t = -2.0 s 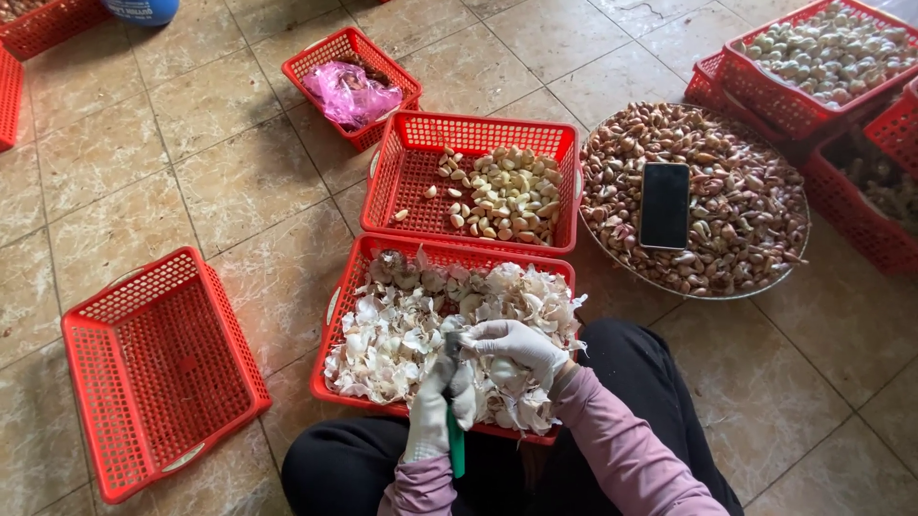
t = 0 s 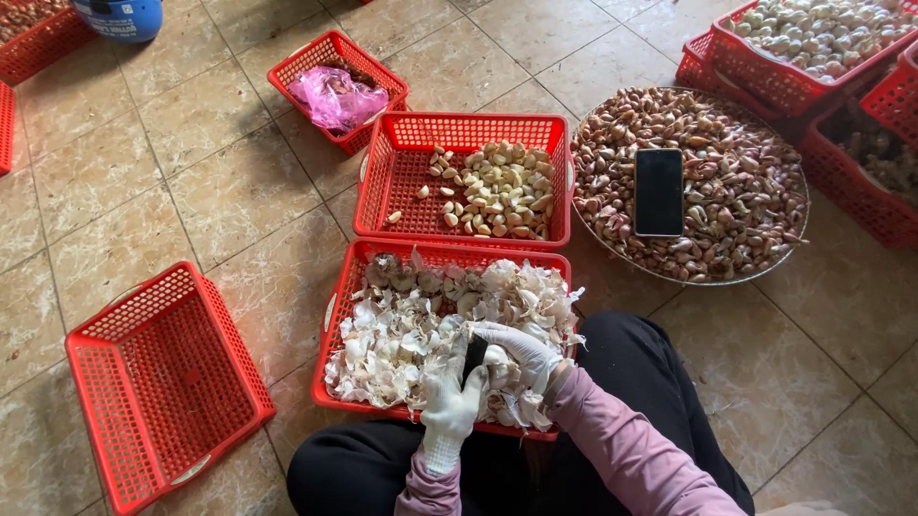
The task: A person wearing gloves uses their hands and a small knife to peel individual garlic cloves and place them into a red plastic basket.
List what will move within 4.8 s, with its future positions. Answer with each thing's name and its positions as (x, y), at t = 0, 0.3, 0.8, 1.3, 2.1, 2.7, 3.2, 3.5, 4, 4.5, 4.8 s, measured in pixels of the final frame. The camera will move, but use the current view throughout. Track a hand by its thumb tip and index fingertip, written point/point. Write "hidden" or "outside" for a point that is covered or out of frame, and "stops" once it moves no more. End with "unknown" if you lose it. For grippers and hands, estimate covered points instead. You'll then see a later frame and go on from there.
small knife with green handle: (469, 373) (461, 408) (447, 394) (448, 401) (473, 395) (477, 390) (475, 389) (462, 404) (454, 408) (453, 394) (455, 394)
garlic bulb: (496, 360) (491, 361) (489, 367) (499, 355) (492, 336) (495, 344) (491, 341) (480, 341) (491, 362) (490, 373) (491, 372)
garlic clove: hidden hidden hidden hidden hidden hidden hidden hidden (463, 337) (463, 349) (463, 356)
left hand: (477, 368)/(462, 348) (463, 364)/(466, 333) (444, 365)/(437, 332) (445, 366)/(445, 349) (487, 381)/(483, 338) (490, 377)/(487, 342) (491, 377)/(483, 343) (435, 364)/(465, 356) (429, 372)/(447, 359) (450, 363)/(449, 345) (454, 357)/(459, 347)
right hand: (480, 332)/(467, 329) (475, 333)/(463, 332) (470, 354)/(457, 334) (484, 321)/(471, 318) (490, 302)/(475, 316) (484, 310)/(482, 323) (492, 311)/(479, 325) (483, 328)/(473, 327) (466, 341)/(466, 338) (473, 350)/(464, 343) (472, 352)/(468, 350)

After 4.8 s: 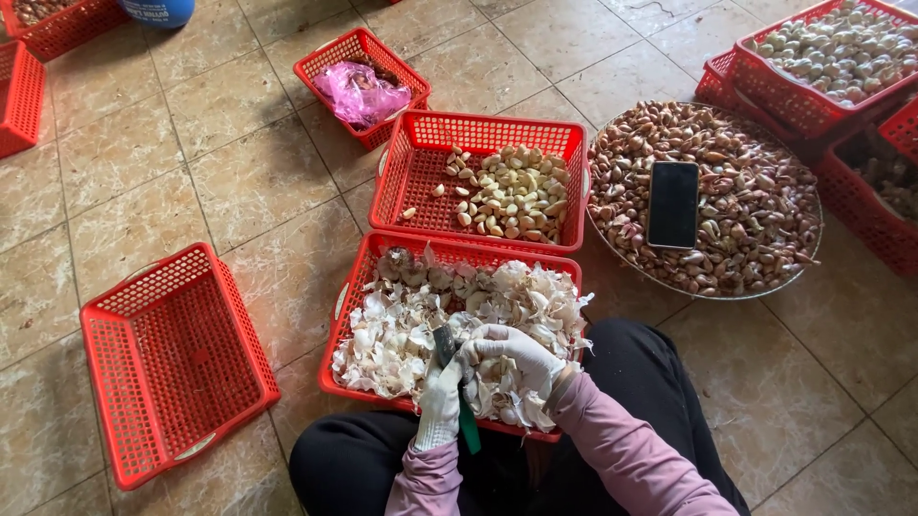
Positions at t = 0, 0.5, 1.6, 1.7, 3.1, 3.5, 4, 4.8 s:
small knife with green handle: (458, 390) (454, 390) (458, 398) (461, 393) (477, 378) (456, 393) (460, 398) (457, 402)
left hand: (458, 353)/(463, 344) (452, 349)/(460, 349) (461, 360)/(460, 338) (466, 358)/(465, 340) (483, 370)/(467, 353) (464, 361)/(454, 329) (458, 361)/(461, 338) (459, 365)/(454, 327)

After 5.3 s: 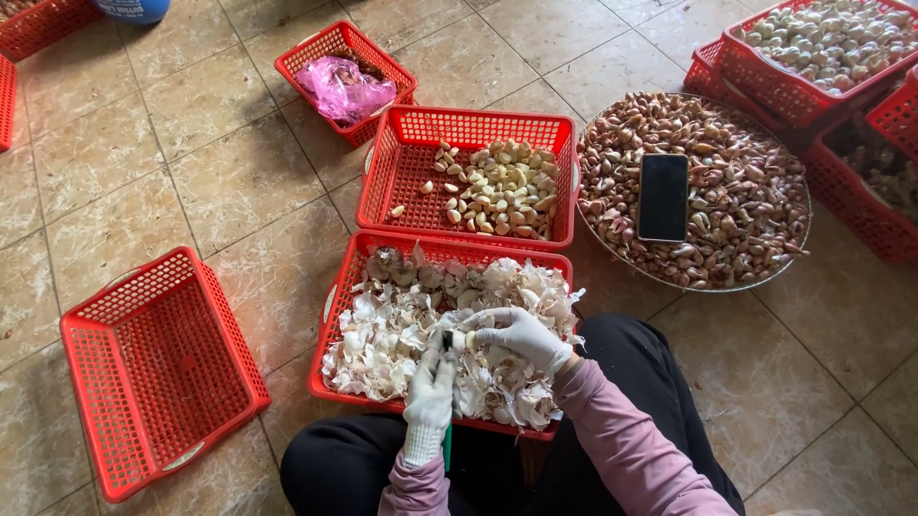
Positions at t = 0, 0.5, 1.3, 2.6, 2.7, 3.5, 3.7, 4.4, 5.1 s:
small knife with green handle: (448, 398) (448, 395) (469, 377) (466, 373) (463, 373) (444, 400) (462, 380) (456, 405) (450, 400)
garlic bulb: (502, 354) (498, 331) (501, 358) (499, 357) stops
left hand: (453, 361)/(441, 329) (451, 360)/(441, 325) (482, 380)/(480, 353) (474, 370)/(466, 335) (472, 366)/(464, 335) (440, 367)/(431, 325) (472, 370)/(463, 338) (449, 363)/(451, 317) (444, 360)/(454, 348)
right hand: (476, 339)/(466, 331) (492, 306)/(468, 287) (482, 328)/(474, 330) (481, 332)/(464, 320) (479, 333)/(462, 326) (476, 338)/(455, 323) (474, 334)/(465, 324) (469, 331)/(468, 330) (475, 329)/(472, 322)

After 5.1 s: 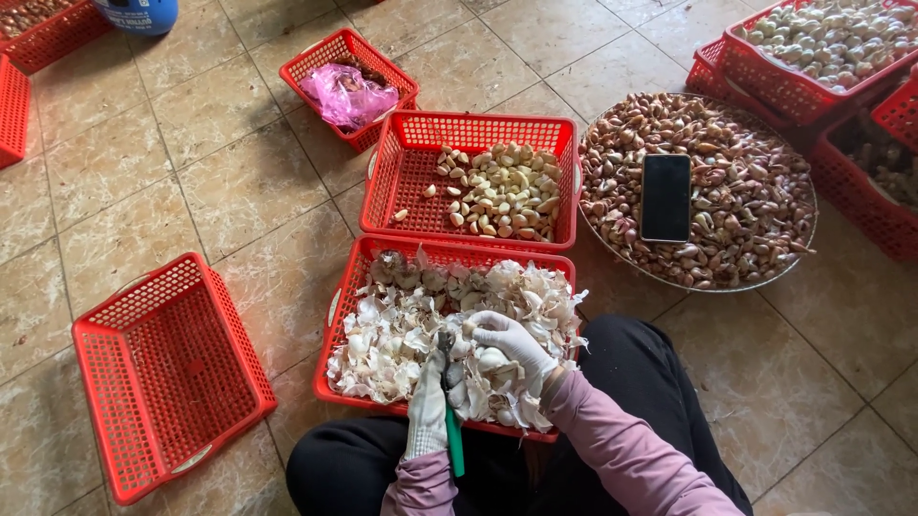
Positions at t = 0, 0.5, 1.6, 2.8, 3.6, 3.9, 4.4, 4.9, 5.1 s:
small knife with green handle: (450, 404) (460, 398) (457, 398) (450, 405) (472, 415) (484, 394) (465, 407) (455, 404) (444, 400)
garlic bulb: (493, 361) (496, 362) (501, 363) (509, 374) (493, 346) (496, 347) (473, 349) (469, 353) (479, 344)
garlic clove: (468, 328) (469, 334) (469, 337) (470, 349) hidden hidden hidden hidden hidden
left hand: (444, 364)/(454, 352) (475, 373)/(473, 351) (466, 372)/(453, 330) (447, 365)/(447, 342) (481, 383)/(491, 372) (498, 392)/(499, 351) (440, 372)/(458, 347) (435, 351)/(450, 363) (422, 359)/(425, 352)
right hand: (475, 333)/(472, 326) (478, 333)/(479, 346) (479, 337)/(475, 350) (475, 349)/(478, 358) (495, 312)/(487, 321) (493, 309)/(475, 323) (471, 328)/(463, 324) (473, 325)/(471, 336) (483, 317)/(471, 326)

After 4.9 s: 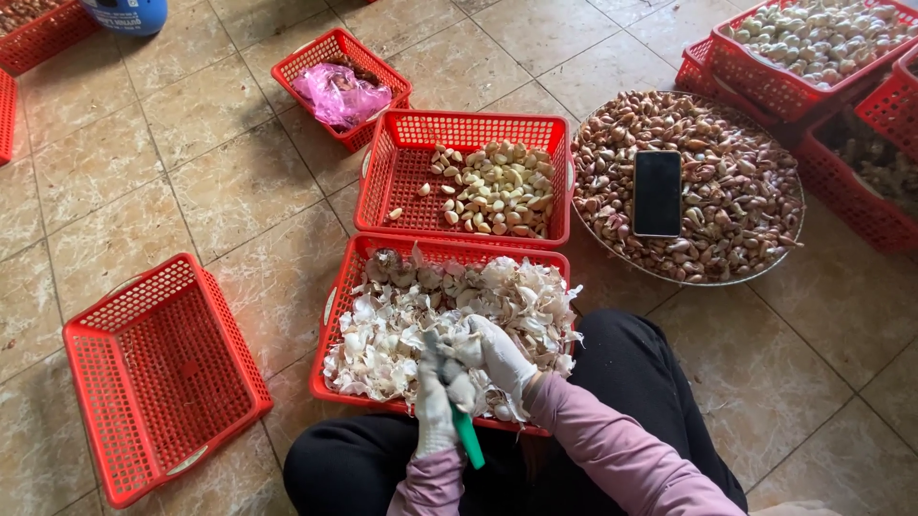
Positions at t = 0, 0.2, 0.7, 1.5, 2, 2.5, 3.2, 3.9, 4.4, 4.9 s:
small knife with green handle: (453, 398) (442, 395) (472, 408) (432, 400) (446, 399) (457, 376) (457, 392) (434, 400) (460, 400) (447, 400)
garlic bulb: (466, 347) (476, 338) (489, 342) (489, 331) (488, 356) (496, 357) (497, 363) (492, 363) (497, 360) (501, 359)
garlic clove: hidden hidden hidden (432, 337) (457, 336) (464, 330) (470, 343) (455, 340) (464, 334) (468, 338)
left hand: (432, 346)/(447, 358) (419, 354)/(422, 347) (485, 374)/(482, 340) (464, 396)/(467, 376) (448, 388)/(458, 367) (467, 363)/(455, 334) (460, 368)/(450, 332) (438, 356)/(480, 340) (466, 362)/(461, 334) (439, 367)/(434, 328)
right hand: (470, 319)/(468, 331) (479, 311)/(467, 321) (481, 321)/(475, 329) (480, 297)/(482, 311) (456, 340)/(453, 330) (472, 337)/(467, 335) (469, 338)/(466, 343) (460, 346)/(450, 329) (474, 334)/(459, 331) (474, 338)/(459, 331)

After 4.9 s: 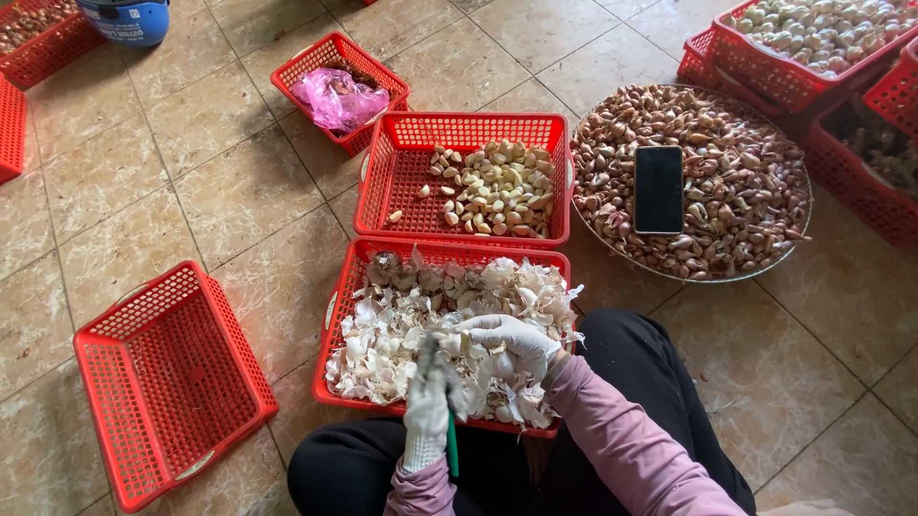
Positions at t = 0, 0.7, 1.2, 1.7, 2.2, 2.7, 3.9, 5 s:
small knife with green handle: (445, 404) (451, 407) (455, 406) (447, 406) (441, 399) (449, 406) (443, 406) (465, 411)
garlic bulb: (498, 361) (497, 363) (495, 367) (492, 364) (481, 363) (474, 332) (499, 357) (468, 334)
left hand: (436, 371)/(430, 332) (438, 377)/(445, 342) (455, 370)/(452, 333) (445, 370)/(431, 338) (426, 363)/(430, 338) (447, 367)/(448, 335) (432, 366)/(428, 337) (456, 367)/(457, 334)
right hand: (471, 341)/(455, 334) (465, 344)/(451, 326) (463, 344)/(464, 340) (477, 349)/(449, 308) (466, 345)/(455, 333) (469, 346)/(453, 293) (467, 335)/(462, 328) (476, 304)/(467, 311)

